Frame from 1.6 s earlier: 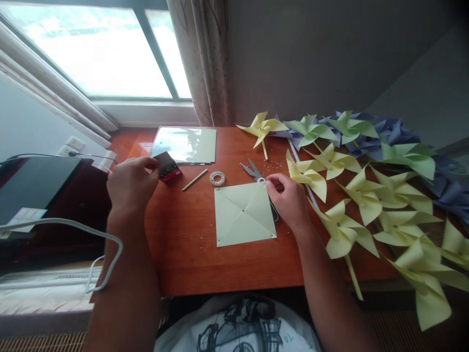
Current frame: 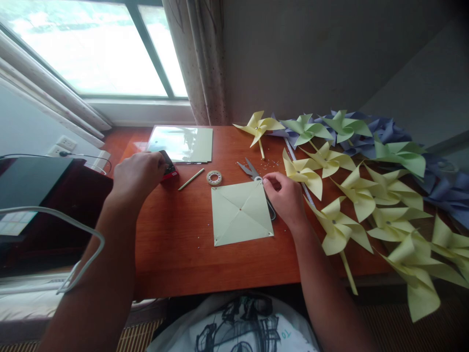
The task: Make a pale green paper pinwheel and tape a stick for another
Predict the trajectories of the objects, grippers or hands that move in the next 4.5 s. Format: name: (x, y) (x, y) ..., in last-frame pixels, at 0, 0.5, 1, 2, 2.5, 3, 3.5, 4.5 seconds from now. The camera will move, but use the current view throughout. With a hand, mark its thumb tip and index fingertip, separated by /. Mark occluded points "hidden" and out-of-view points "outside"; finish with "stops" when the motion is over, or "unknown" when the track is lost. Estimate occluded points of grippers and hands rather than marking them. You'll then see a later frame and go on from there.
small metal thumbtack: hidden hidden hidden hidden hidden hidden (198, 172) (244, 189)
right hand: (267, 181)/(262, 182) (266, 180)/(262, 182) (266, 180)/(261, 182) (264, 181)/(260, 183) (264, 182)/(260, 183) (263, 183)/(259, 182) (260, 182)/(256, 182) (247, 189)/(245, 193)

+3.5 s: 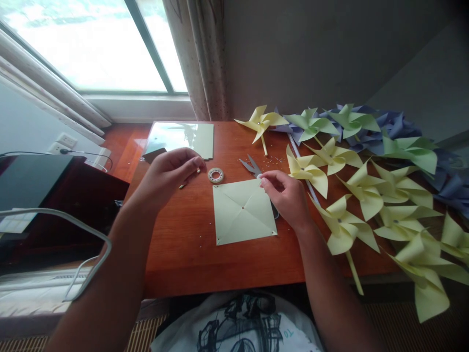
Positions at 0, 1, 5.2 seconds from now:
pale green pinwheel paper: (243, 208) (243, 208) (249, 194)
small metal thumbtack: (199, 170) (246, 188) hidden
left hand: (205, 160)/(204, 170) (243, 190)/(245, 191) unknown
right hand: (263, 180)/(259, 180) (250, 187)/(247, 192) (264, 177)/(268, 173)

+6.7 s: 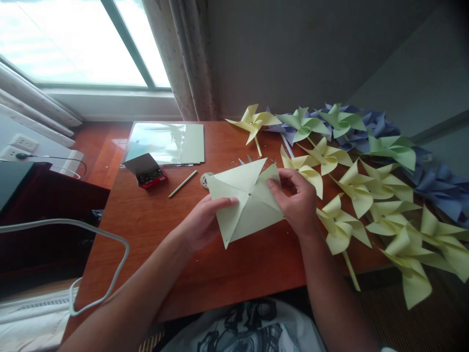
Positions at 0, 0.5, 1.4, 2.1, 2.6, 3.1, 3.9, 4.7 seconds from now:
pale green pinwheel paper: (248, 196) (238, 186) (239, 185) (240, 186) (240, 189) (241, 187) (236, 188) (230, 186)
left hand: (240, 201)/(247, 189) (232, 192)/(237, 184) (234, 191)/(235, 186) (235, 186)/(241, 183) (239, 190)/(246, 183) (256, 207)/(252, 188) (242, 196)/(241, 188) (229, 187)/(229, 179)
right hand: (270, 182)/(271, 176) (270, 185)/(273, 172) (242, 205)/(238, 207) (253, 192)/(251, 198) (255, 191)/(252, 197) (255, 192)/(253, 199) (250, 195)/(250, 202) (257, 210)/(247, 204)

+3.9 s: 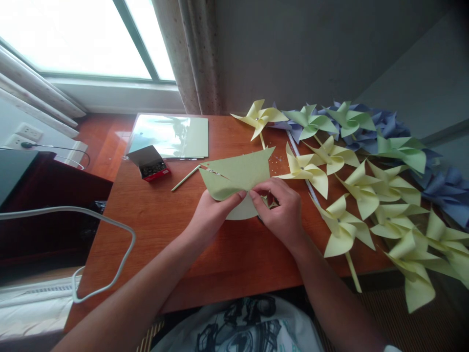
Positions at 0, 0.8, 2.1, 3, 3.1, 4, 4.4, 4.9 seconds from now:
left hand: (246, 192)/(245, 183) (233, 183)/(233, 174) (250, 195)/(249, 185) (249, 196)/(244, 185) (248, 197)/(244, 186) (245, 193)/(245, 185) (246, 195)/(245, 179) (246, 194)/(245, 179)
right hand: (254, 192)/(253, 198) (261, 207)/(250, 201) (254, 197)/(258, 203) (282, 173)/(285, 170) (282, 174)/(287, 171) (258, 195)/(249, 197) (255, 195)/(243, 197) (256, 196)/(245, 198)

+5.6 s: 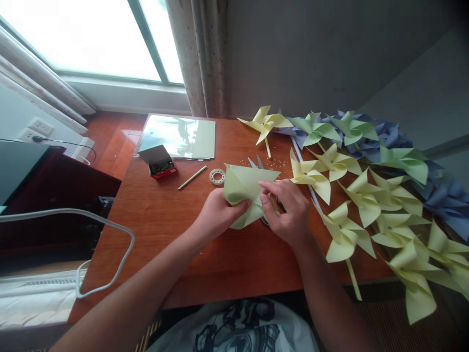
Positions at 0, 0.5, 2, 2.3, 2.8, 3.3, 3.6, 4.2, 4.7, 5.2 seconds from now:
pale green pinwheel paper: (248, 194) (259, 209) (249, 199) (250, 199) (252, 196) (251, 195) (252, 193) (252, 193) (252, 193) (256, 199)
left hand: (253, 202)/(252, 203) (249, 210)/(245, 221) (258, 205)/(255, 203) (259, 206)/(257, 201) (256, 199)/(251, 199) (251, 201)/(244, 209) (252, 200)/(245, 207) (255, 200)/(248, 205) (255, 201)/(248, 204) (257, 205)/(259, 195)
right hand: (263, 197)/(256, 186) (268, 196)/(262, 180) (259, 197)/(257, 191) (259, 196)/(257, 191) (272, 188)/(275, 179) (255, 201)/(263, 202) (257, 199)/(270, 207) (257, 198)/(272, 207) (255, 199)/(271, 207) (265, 203)/(259, 197)

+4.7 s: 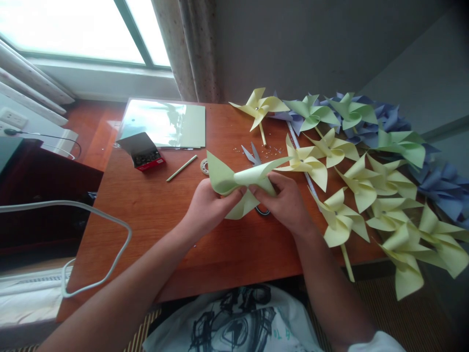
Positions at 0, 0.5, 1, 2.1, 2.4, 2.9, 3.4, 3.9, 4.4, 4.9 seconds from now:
pale green pinwheel paper: (245, 183) (249, 189) (250, 189) (250, 186) (249, 186) (249, 185) (251, 189) (252, 191) (243, 181) (238, 176)
small metal thumbtack: hidden hidden hidden hidden hidden hidden hidden hidden (273, 170) (245, 183)
left hand: (248, 191)/(241, 194) (250, 195)/(252, 184) (252, 194)/(256, 185) (250, 192)/(253, 183) (250, 190)/(253, 183) (250, 192)/(252, 181) (251, 197)/(254, 185) (253, 199)/(257, 184) (246, 185)/(242, 178) (243, 182)/(236, 188)
right hand: (248, 189)/(265, 197) (258, 192)/(251, 186) (254, 194)/(251, 188) (251, 196)/(256, 185) (250, 197)/(253, 186) (247, 195)/(249, 188) (253, 193)/(252, 187) (253, 198)/(256, 192) (271, 172)/(274, 170) (250, 186)/(244, 185)

